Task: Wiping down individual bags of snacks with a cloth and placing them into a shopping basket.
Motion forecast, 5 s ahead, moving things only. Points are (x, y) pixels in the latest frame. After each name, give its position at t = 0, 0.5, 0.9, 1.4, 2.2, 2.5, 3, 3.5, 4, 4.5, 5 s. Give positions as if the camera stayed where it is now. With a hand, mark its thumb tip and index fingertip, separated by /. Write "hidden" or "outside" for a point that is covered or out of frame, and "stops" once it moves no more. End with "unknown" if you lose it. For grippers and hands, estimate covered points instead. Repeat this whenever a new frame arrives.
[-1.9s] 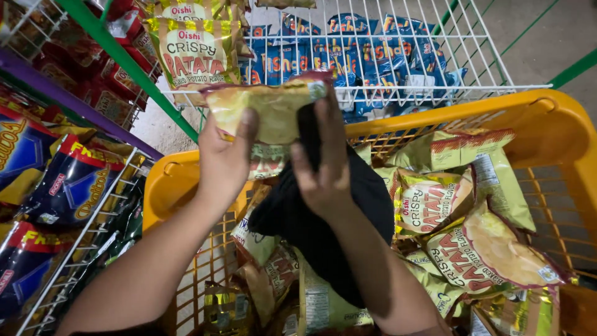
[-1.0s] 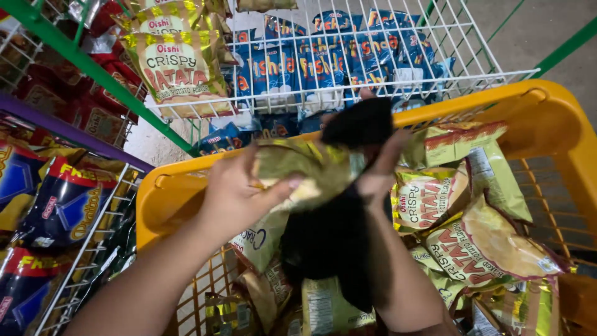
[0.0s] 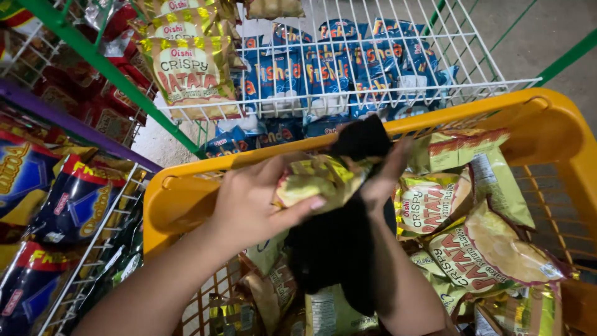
gold Crispy Patata snack bag: (322, 183) (341, 194) (269, 131) (292, 125) (281, 168) (267, 134) (278, 133) (268, 143) (295, 123) (254, 208) (253, 190)
black cloth: (336, 224) (362, 224) (325, 205) (316, 203) (323, 213) (316, 211) (318, 212) (288, 209) (333, 207) (333, 214) (338, 215)
left hand: (316, 195)/(297, 154) (311, 237)/(329, 162) (283, 190)/(290, 169) (257, 190)/(269, 195) (238, 165)/(287, 120) (218, 145)/(273, 113) (233, 152)/(277, 120) (255, 215)/(258, 178) (247, 187)/(266, 169) (243, 171)/(274, 147) (218, 159)/(266, 144)
right hand: (409, 147)/(384, 128) (409, 141)/(402, 125) (284, 188)/(290, 148) (278, 194)/(278, 161) (311, 165)/(323, 128) (255, 220)/(249, 188) (261, 223)/(247, 179) (235, 242)/(211, 205) (278, 210)/(263, 168) (279, 214)/(272, 166) (289, 206)/(281, 166)

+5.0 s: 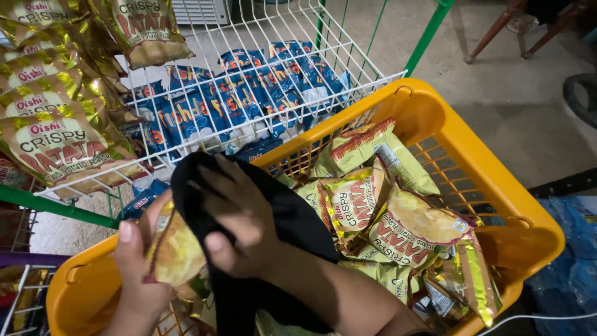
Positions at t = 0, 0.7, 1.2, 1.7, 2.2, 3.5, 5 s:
gold Crispy Patata snack bag: (179, 238) (192, 198) (179, 196) (183, 186) (187, 220) (173, 209) (183, 211)
black cloth: (257, 238) (260, 246) (238, 243) (248, 242) (250, 239) (252, 244) (244, 246)
left hand: (128, 221)/(181, 188) (148, 198)/(191, 164) (147, 205)/(190, 163) (139, 200)/(191, 168) (172, 212)/(200, 178) (129, 230)/(183, 169) (136, 224)/(184, 164)
right hand: (200, 248)/(188, 210) (210, 263)/(204, 224) (195, 306)/(173, 223) (187, 284)/(171, 222) (206, 250)/(194, 193) (197, 280)/(184, 217) (204, 233)/(197, 169)

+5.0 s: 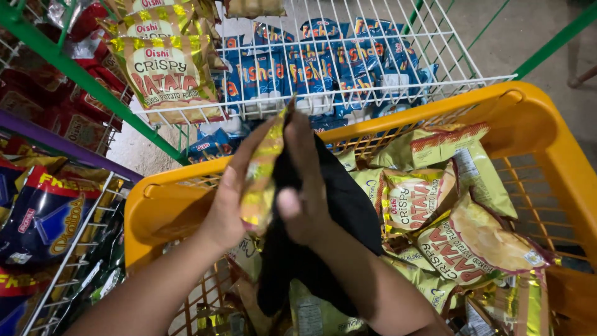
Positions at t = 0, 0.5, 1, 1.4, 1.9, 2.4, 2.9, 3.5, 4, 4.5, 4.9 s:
gold Crispy Patata snack bag: (266, 168) (260, 152) (263, 146) (264, 163) (275, 176) (272, 174) (262, 173) (270, 176) (265, 163) (271, 182) (282, 188)
black cloth: (312, 219) (313, 217) (310, 219) (318, 219) (318, 218) (323, 213) (324, 208) (323, 212) (323, 218) (325, 214) (326, 222)
left hand: (228, 168)/(274, 122) (226, 151)/(278, 122) (227, 144)/(277, 123) (242, 156)/(282, 123) (246, 175)/(279, 128) (244, 167)/(286, 127) (238, 165)/(283, 127) (250, 172)/(293, 135) (239, 164)/(283, 128) (244, 172)/(289, 134) (251, 181)/(300, 175)
right hand: (279, 195)/(286, 130) (244, 241)/(250, 180) (235, 247)/(237, 193) (277, 194)/(293, 134) (295, 184)/(311, 122) (279, 204)/(299, 136) (258, 233)/(276, 167) (263, 240)/(276, 182) (248, 249)/(246, 197) (278, 209)/(292, 149) (286, 211)/(307, 154)

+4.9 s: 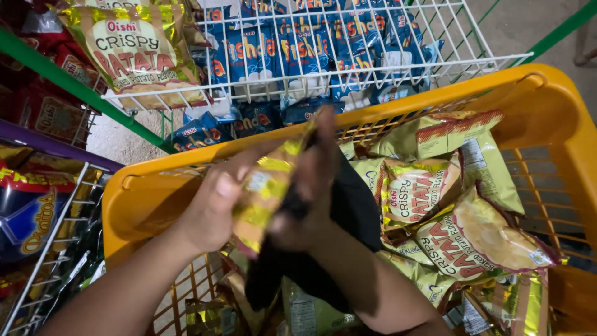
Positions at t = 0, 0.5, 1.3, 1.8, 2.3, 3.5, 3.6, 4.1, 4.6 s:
gold Crispy Patata snack bag: (269, 187) (300, 154) (250, 154) (251, 155) (282, 151) (284, 195) (282, 201) (258, 169) (274, 195)
black cloth: (317, 224) (316, 254) (294, 212) (292, 214) (298, 240) (317, 242) (315, 238) (337, 212) (317, 241)
left hand: (231, 183)/(288, 171) (173, 328)/(277, 241) (157, 260)/(190, 231) (182, 276)/(191, 253) (266, 219)/(258, 204) (268, 215)/(278, 167) (258, 203)/(271, 174) (238, 186)/(243, 155) (248, 159)/(282, 123)
right hand: (273, 212)/(296, 149) (340, 126)/(345, 128) (319, 111)/(311, 107) (319, 114)/(310, 110) (337, 126)/(328, 120) (317, 217)/(296, 157) (297, 233)/(280, 172) (403, 105)/(354, 91) (341, 173)/(307, 109)

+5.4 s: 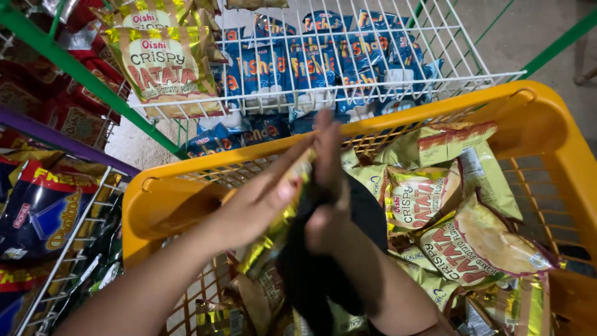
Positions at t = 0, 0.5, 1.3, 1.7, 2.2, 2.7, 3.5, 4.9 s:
gold Crispy Patata snack bag: (280, 213) (281, 215) (326, 215) (286, 178) (279, 196) (274, 194) (280, 179) (198, 149)
black cloth: (326, 243) (329, 239) (352, 208) (330, 225) (327, 226) (326, 227) (323, 233) (312, 235)
left hand: (293, 189)/(307, 144) (293, 192)/(310, 148) (325, 290)/(334, 171) (293, 200)/(285, 123) (267, 216)/(295, 133) (248, 216)/(285, 151) (245, 239)/(281, 125) (148, 179)/(198, 100)
right hand: (319, 213)/(324, 132) (337, 220)/(332, 132) (373, 145)/(354, 90) (328, 181)/(331, 121) (309, 154)/(321, 106) (318, 184)/(325, 116) (300, 188)/(323, 117) (279, 170)/(288, 112)

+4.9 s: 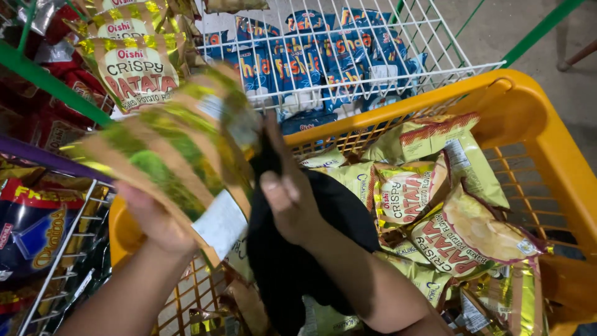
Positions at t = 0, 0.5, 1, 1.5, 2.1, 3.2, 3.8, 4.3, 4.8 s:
gold Crispy Patata snack bag: (182, 159) (206, 161) (248, 165) (219, 164) (210, 166) (221, 160) (210, 159) (198, 162) (211, 159)
black cloth: (303, 238) (309, 241) (313, 235) (303, 234) (298, 231) (305, 233) (309, 224) (308, 214) (304, 227)
left hand: (132, 191)/(180, 109) (157, 169)/(208, 122) (221, 195)/(245, 144) (163, 144)/(274, 170) (148, 157)/(207, 125) (166, 145)/(246, 155) (144, 138)/(199, 107) (132, 133)/(182, 95) (150, 143)/(200, 104)
right hand: (267, 175)/(274, 117) (246, 222)/(261, 168) (264, 196)/(265, 142) (210, 267)/(201, 230) (223, 223)/(219, 195) (240, 260)/(216, 224) (277, 159)/(275, 136) (292, 140)/(296, 103) (269, 188)/(262, 133)

